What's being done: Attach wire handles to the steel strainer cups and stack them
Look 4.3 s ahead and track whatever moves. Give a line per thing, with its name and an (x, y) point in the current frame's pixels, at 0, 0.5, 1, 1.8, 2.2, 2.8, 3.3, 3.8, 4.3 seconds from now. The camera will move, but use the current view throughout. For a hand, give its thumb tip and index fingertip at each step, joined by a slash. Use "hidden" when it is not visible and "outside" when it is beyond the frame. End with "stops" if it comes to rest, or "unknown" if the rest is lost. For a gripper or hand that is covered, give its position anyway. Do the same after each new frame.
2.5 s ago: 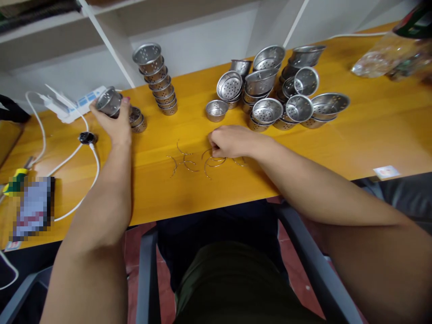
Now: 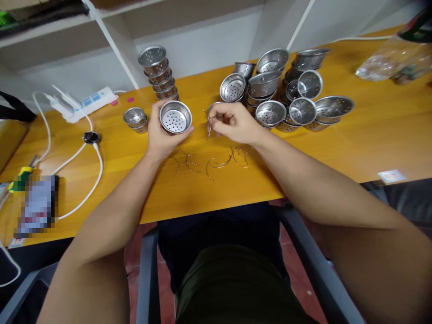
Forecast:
perforated steel strainer cup: (175, 118) (184, 121) (195, 127) (198, 130) (199, 132) (192, 131) (192, 130) (192, 129) (186, 125)
curved wire handle: (209, 129) (210, 105) (215, 125) (210, 125) (204, 128) (197, 135) (195, 134) (194, 134) hidden
left hand: (198, 128)/(171, 103) (202, 137)/(184, 110) (204, 150)/(192, 116) (209, 150)/(198, 117) (212, 156)/(201, 117) (204, 147)/(197, 122) (206, 148)/(196, 121) (206, 148)/(195, 120) (201, 139)/(187, 109)
right hand: (210, 124)/(205, 128) (197, 106)/(201, 105) (197, 121)/(201, 119) (200, 123)/(201, 123) (197, 127)/(199, 125) (201, 144)/(204, 132) (195, 144)/(202, 134) (197, 145)/(201, 135) (198, 136)/(195, 121)

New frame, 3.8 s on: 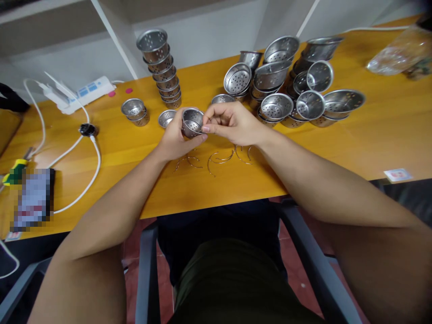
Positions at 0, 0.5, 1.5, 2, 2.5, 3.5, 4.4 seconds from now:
perforated steel strainer cup: (193, 122) (187, 118) (211, 124) (229, 121) (233, 120) (250, 114) (250, 114)
perforated steel strainer cup: (167, 119) (167, 119) (167, 119) (167, 119) (170, 118) (179, 117) (198, 133)
curved wire handle: hidden hidden hidden hidden hidden (211, 153) (215, 107)
left hand: (207, 142)/(197, 113) (203, 133)/(188, 101) (204, 144)/(189, 102) (188, 124)/(174, 96) (179, 127)/(161, 103) (192, 129)/(174, 102) (208, 153)/(202, 123)
right hand: (199, 138)/(203, 129) (200, 129)/(197, 113) (207, 125)/(213, 125) (227, 118)/(232, 120) (213, 124)/(210, 123) (216, 154)/(213, 154) (203, 96)/(203, 93)

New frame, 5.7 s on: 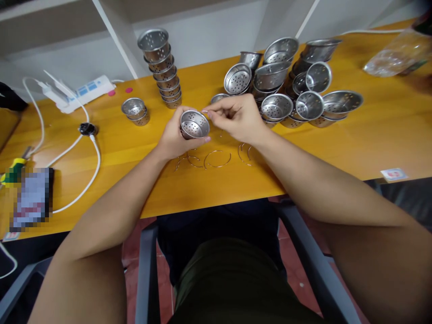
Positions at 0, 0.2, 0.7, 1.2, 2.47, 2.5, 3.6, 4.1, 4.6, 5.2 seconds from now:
curved wire handle: (216, 124) (215, 126) (214, 124) (204, 123) (195, 129) (195, 128) hidden hidden hidden hidden
left hand: (210, 145)/(196, 115) (210, 145)/(195, 113) (209, 147)/(195, 114) (208, 141)/(196, 115) (204, 144)/(191, 113) (204, 144)/(191, 113) (207, 141)/(192, 109) stops
right hand: (200, 118)/(202, 114) (196, 121)/(198, 118) (197, 116)/(202, 115) (195, 121)/(200, 120) (196, 138)/(200, 128) (197, 137)/(199, 127) (205, 137)/(184, 131) (210, 132)/(193, 126) (207, 132)/(191, 128) (206, 135)/(187, 129)

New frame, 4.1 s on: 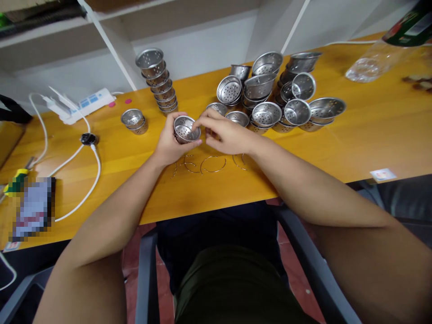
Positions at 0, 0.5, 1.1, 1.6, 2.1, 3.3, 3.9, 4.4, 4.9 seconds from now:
perforated steel strainer cup: (186, 130) (188, 130) (189, 130) (188, 130) (188, 131) (190, 132) (236, 114) (231, 120) (236, 117)
left hand: (201, 147)/(185, 115) (201, 146)/(185, 115) (205, 146)/(187, 116) (204, 147)/(187, 116) (204, 147)/(186, 116) (204, 149)/(188, 116) (191, 134)/(181, 114) (144, 109)/(122, 103) (150, 116)/(136, 116)
right hand: (206, 139)/(189, 133) (203, 139)/(187, 136) (202, 142)/(184, 137) (204, 141)/(187, 136) (204, 140)/(189, 132) (201, 136)/(194, 133) (242, 108)/(235, 112) (230, 104)/(214, 105) (213, 150)/(211, 149)

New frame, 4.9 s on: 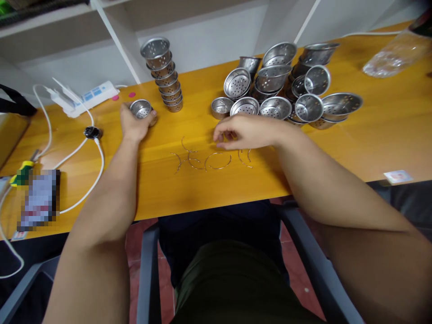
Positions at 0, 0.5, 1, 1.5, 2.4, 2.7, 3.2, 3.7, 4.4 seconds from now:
perforated steel strainer cup: (140, 110) (139, 108) (142, 99) (173, 114) (177, 117) (179, 118) (202, 129) stops
curved wire handle: (211, 156) (211, 156) (211, 166) (210, 164) (208, 159) (206, 140) (210, 128) (209, 129) (206, 127)
left hand: (154, 110)/(139, 110) (154, 105)/(136, 109) (163, 106)/(141, 90) (192, 122)/(171, 100) (193, 129)/(175, 106) (197, 130)/(177, 103) (213, 157)/(199, 113) (214, 157)/(200, 116) (213, 149)/(199, 116)
right hand: (218, 146)/(216, 145) (220, 154)/(217, 159) (223, 161)/(221, 162) (220, 160)/(217, 162) (215, 161)/(219, 161) (214, 136)/(220, 137) (211, 128)/(218, 130) (211, 128)/(221, 130) (203, 123)/(213, 125)

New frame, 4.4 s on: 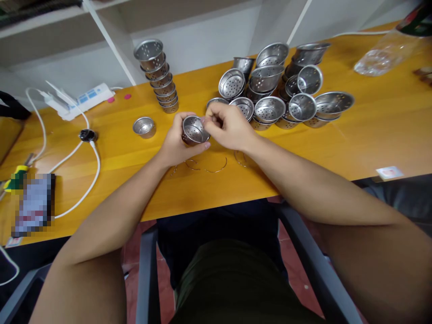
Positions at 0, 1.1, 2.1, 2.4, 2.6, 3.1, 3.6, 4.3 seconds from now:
perforated steel strainer cup: (195, 131) (190, 129) (192, 132) (191, 133) (191, 132) (191, 131) (185, 123) (187, 126)
curved wire handle: (200, 129) (193, 137) (193, 140) (193, 140) (192, 139) (192, 139) hidden hidden
left hand: (209, 150)/(194, 117) (206, 149)/(192, 119) (207, 153)/(195, 123) (207, 153)/(196, 124) (207, 152)/(196, 124) (206, 152)/(195, 123) (204, 138)/(185, 108) (203, 142)/(187, 114)
right hand: (198, 125)/(208, 126) (196, 147)/(203, 140) (196, 150)/(203, 146) (196, 150)/(203, 146) (195, 150)/(201, 145) (195, 149)/(201, 145) (198, 140)/(190, 131) (202, 143)/(191, 134)

